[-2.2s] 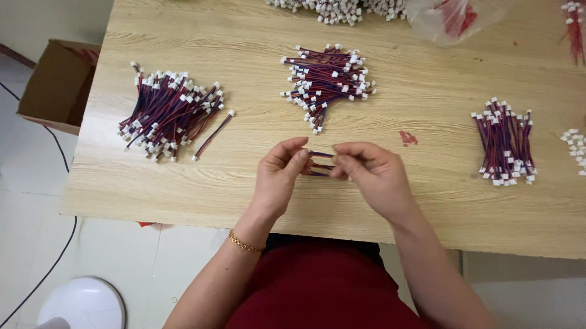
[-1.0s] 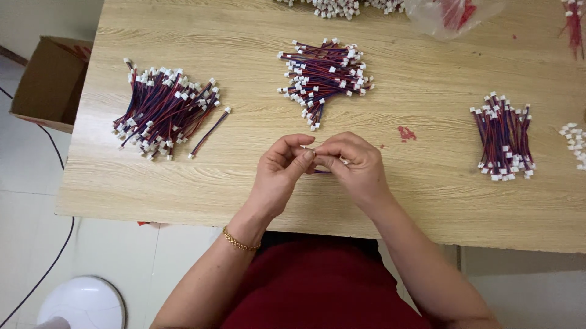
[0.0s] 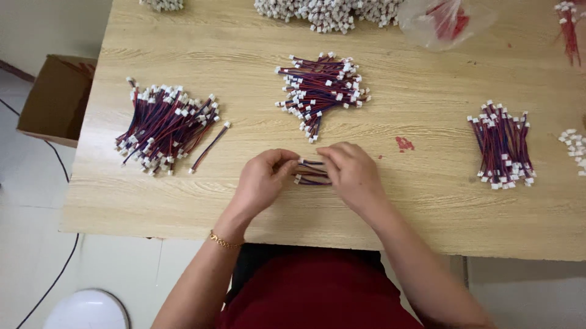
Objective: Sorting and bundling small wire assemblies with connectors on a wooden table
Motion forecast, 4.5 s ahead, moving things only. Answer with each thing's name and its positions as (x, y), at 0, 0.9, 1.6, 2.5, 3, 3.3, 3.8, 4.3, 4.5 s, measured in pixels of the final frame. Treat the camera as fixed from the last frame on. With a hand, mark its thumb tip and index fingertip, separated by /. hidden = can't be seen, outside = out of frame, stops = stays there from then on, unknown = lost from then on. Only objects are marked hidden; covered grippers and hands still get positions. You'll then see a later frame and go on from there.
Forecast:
red and blue wire with white connectors: hidden hidden (326, 128) (316, 153) (316, 159) (313, 161) (311, 168) (321, 161) (321, 161)
left hand: (296, 163)/(298, 159) (317, 103)/(315, 100) (308, 120)/(311, 118) (310, 155)/(305, 136) (312, 162)/(308, 141) (313, 163)/(312, 143) (311, 170)/(313, 152) (288, 140)/(287, 131) (285, 107)/(285, 99)
right hand: (326, 158)/(318, 152) (382, 157)/(385, 155) (386, 154)/(382, 151) (315, 156)/(317, 151) (316, 164)/(318, 154) (310, 164)/(314, 161) (317, 170)/(312, 165) (399, 156)/(405, 148) (402, 149)/(406, 148)

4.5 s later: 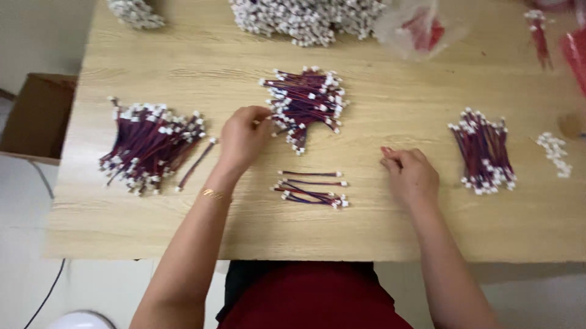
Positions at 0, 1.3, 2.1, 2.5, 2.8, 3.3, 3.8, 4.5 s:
red and blue wire with white connectors: hidden (292, 140) (295, 153) (299, 161) (299, 176) (314, 180) stops
left hand: (269, 123)/(269, 114) (287, 146)/(282, 132) (288, 156)/(289, 141) (290, 162)/(288, 146) (286, 173)/(288, 165) (276, 125)/(275, 118) (288, 103)/(291, 91) (293, 103)/(291, 98)
right hand: (385, 159)/(390, 158) (296, 153)/(293, 149) (293, 165)/(295, 160) (302, 171)/(299, 161) (307, 173)/(303, 165) (386, 164)/(379, 158) (393, 156)/(387, 149) (369, 155)/(375, 155)

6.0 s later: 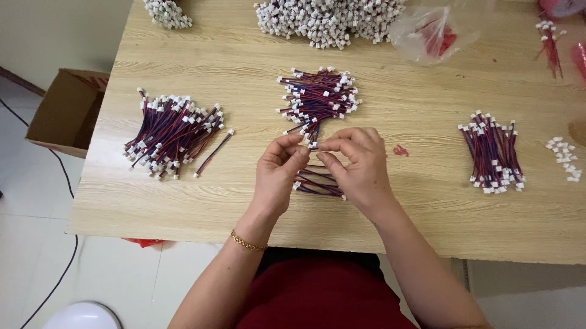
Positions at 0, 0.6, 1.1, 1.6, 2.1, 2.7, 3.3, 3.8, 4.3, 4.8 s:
red and blue wire with white connectors: (317, 147) (313, 155) (309, 160) (305, 164) (323, 166) (323, 166) (323, 166) hidden hidden hidden
red and blue wire with white connectors: hidden hidden hidden hidden hidden (312, 103) (295, 133) (307, 144) (310, 150) (310, 157)
left hand: (306, 150)/(300, 139) (308, 154)/(304, 142) (303, 157)/(299, 142) (301, 164)/(305, 157) (301, 114)/(302, 108) (300, 102)/(303, 98) (275, 129)/(277, 124) (292, 145)/(292, 134) (304, 154)/(298, 138) (304, 159)/(300, 142)
right hand: (319, 153)/(320, 148) (312, 158)/(315, 150) (314, 163)/(310, 155) (310, 165)/(303, 159) (402, 167)/(403, 158) (387, 156)/(392, 156) (363, 148)/(358, 146) (315, 150)/(318, 138) (310, 153)/(309, 151) (308, 162)/(309, 156)

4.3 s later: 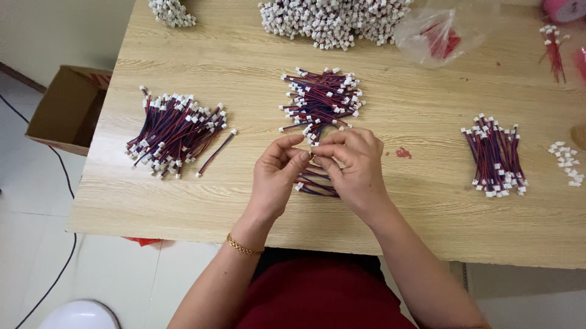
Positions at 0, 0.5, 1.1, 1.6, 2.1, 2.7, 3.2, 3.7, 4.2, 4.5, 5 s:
red and blue wire with white connectors: (313, 152) (313, 159) (312, 159) (312, 150) (305, 156) (296, 177) (291, 177) (308, 174) (316, 169) (322, 174) (322, 174)
left hand: (307, 155)/(301, 139) (307, 160)/(303, 143) (305, 159)/(301, 140) (279, 146)/(281, 139) (271, 160)/(274, 155) (262, 180)/(265, 174) (253, 186)/(256, 178) (293, 177)/(294, 169) (309, 171)/(303, 157) (318, 173)/(314, 158) (318, 174)/(317, 157)
right hand: (313, 155)/(313, 152) (312, 164)/(313, 157) (316, 163)/(312, 155) (346, 156)/(343, 151) (332, 184)/(333, 182) (323, 186)/(328, 183) (322, 182)/(329, 182) (319, 184)/(318, 174) (318, 170)/(316, 167) (321, 175)/(320, 169) (323, 177)/(325, 171)

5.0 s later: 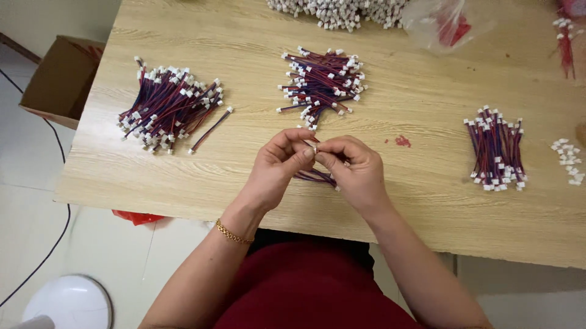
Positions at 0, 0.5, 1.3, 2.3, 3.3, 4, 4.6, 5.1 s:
small bunch of red and blue wires: (318, 171) (318, 171) (318, 171) (498, 128) hidden hidden hidden hidden
red and blue wire with white connectors: hidden hidden hidden hidden (294, 115) (316, 146) (308, 148) (307, 152)
left hand: (312, 150)/(312, 134) (315, 162)/(314, 143) (297, 158)/(296, 140) (280, 152)/(279, 137) (284, 116)/(281, 109) (296, 144)/(299, 137) (295, 145)/(297, 139) (298, 149)/(294, 136)
right hand: (317, 154)/(320, 147) (318, 164)/(317, 159) (301, 160)/(299, 145) (481, 132)/(478, 136) (382, 141)/(390, 143) (328, 146)/(327, 139) (312, 152)/(310, 145) (305, 149)/(306, 144)

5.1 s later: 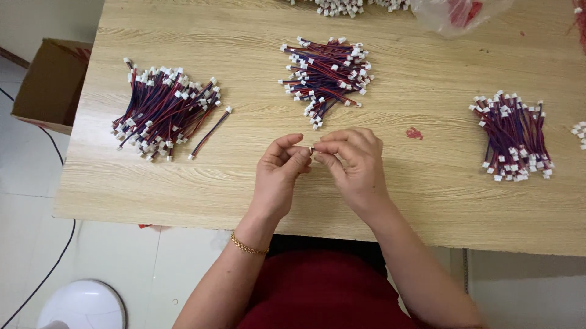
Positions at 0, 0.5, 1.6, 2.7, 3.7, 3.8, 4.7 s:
red and blue wire with white connectors: (314, 151) (315, 155) (322, 170) stops
red and blue wire with white connectors: hidden hidden hidden (321, 88) (332, 134) (320, 140) (316, 154)
left hand: (307, 151)/(301, 138) (309, 155)/(304, 139) (294, 108)/(297, 100) (294, 88)/(297, 80) (295, 141)/(297, 135) (296, 142)/(299, 136) (312, 153)/(304, 136)
right hand: (315, 153)/(316, 148) (314, 156)/(319, 151) (326, 156)/(316, 148) (425, 156)/(427, 148) (338, 150)/(334, 144) (329, 150)/(327, 145) (316, 156)/(316, 149)

